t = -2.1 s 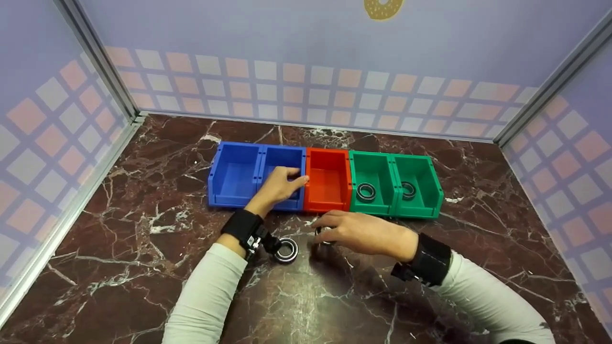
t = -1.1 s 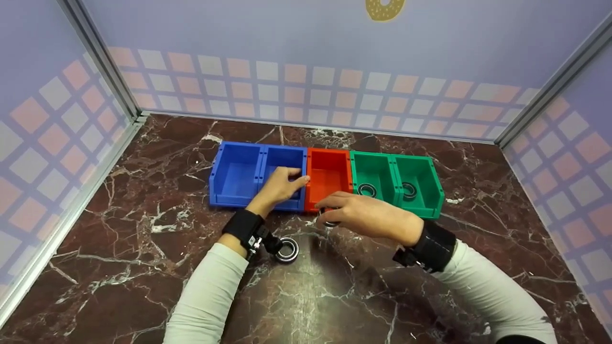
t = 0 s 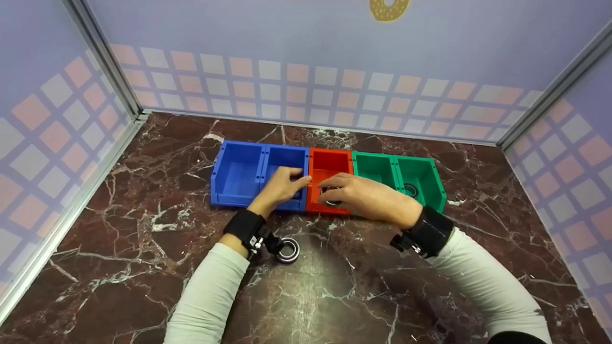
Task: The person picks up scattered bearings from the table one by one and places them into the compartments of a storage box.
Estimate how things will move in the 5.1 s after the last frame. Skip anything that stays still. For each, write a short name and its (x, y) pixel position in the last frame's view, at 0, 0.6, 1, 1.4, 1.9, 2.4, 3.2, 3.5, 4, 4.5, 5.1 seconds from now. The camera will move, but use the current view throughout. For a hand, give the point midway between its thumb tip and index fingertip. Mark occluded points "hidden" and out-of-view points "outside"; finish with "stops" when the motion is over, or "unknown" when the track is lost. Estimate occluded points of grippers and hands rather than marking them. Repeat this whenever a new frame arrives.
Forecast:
black and silver ball bearing: (332, 196) (331, 185) (331, 180) (331, 175) (330, 168) (330, 169) (329, 176) (327, 178) (325, 182) stops
right hand: (325, 199) (323, 188) (322, 183) (323, 176) (322, 168) (322, 169) (321, 176) (319, 177) (317, 182) stops

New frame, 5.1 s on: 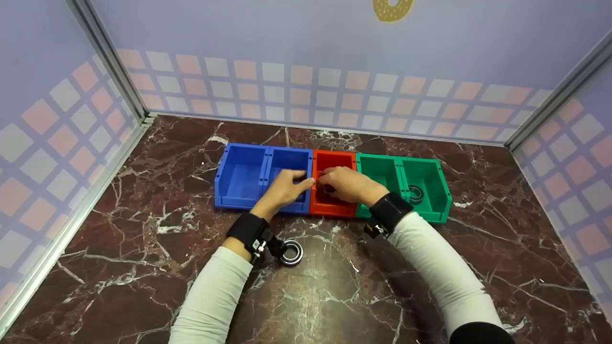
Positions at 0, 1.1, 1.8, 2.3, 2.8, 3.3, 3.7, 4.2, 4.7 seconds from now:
right hand: (321, 188) (324, 190) (323, 190) (322, 189) (340, 188) (382, 189) (393, 188) stops

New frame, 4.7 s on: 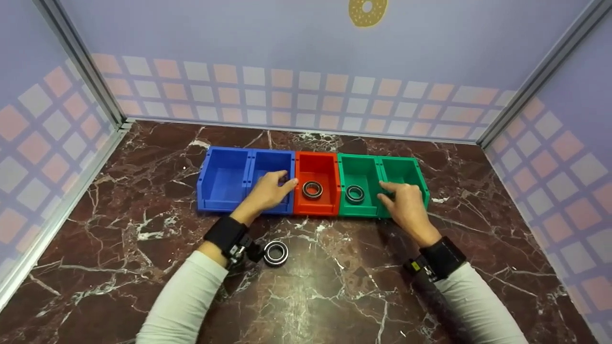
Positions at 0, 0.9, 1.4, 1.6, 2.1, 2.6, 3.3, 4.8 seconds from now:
left hand: (288, 171) (292, 236) (290, 254) (288, 257) (283, 258) (280, 258) (279, 256) (275, 254)

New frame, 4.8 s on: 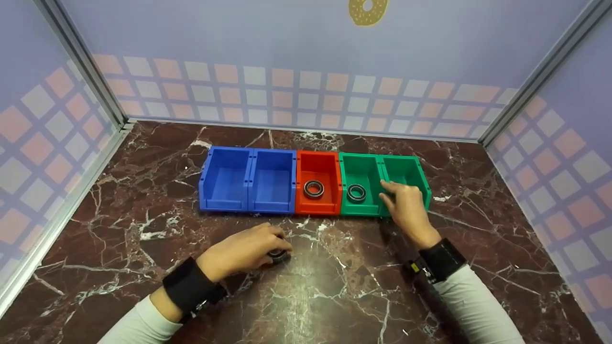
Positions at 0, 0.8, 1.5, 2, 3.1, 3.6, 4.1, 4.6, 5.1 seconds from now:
black and silver ball bearing: (277, 248) (273, 238) (269, 229) (267, 219) (265, 199) (265, 193) (266, 188) (267, 183) (270, 178)
left hand: (277, 253) (274, 241) (274, 233) (271, 224) (270, 203) (271, 196) (271, 190) (272, 185) (274, 181)

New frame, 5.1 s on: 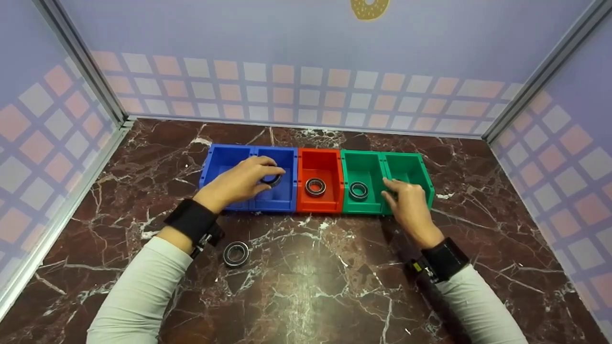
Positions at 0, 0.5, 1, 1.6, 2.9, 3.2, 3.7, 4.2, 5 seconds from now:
black and silver ball bearing: (271, 176) (273, 176) (275, 177) (279, 180) (280, 186) stops

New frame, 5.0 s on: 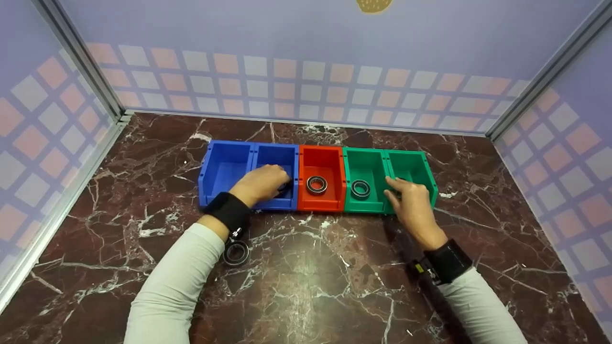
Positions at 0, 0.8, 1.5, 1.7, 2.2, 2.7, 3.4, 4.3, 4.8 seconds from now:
left hand: (278, 185) (278, 186) (274, 186) (270, 196) (257, 228) (251, 249) (251, 257) (245, 258) (243, 257)

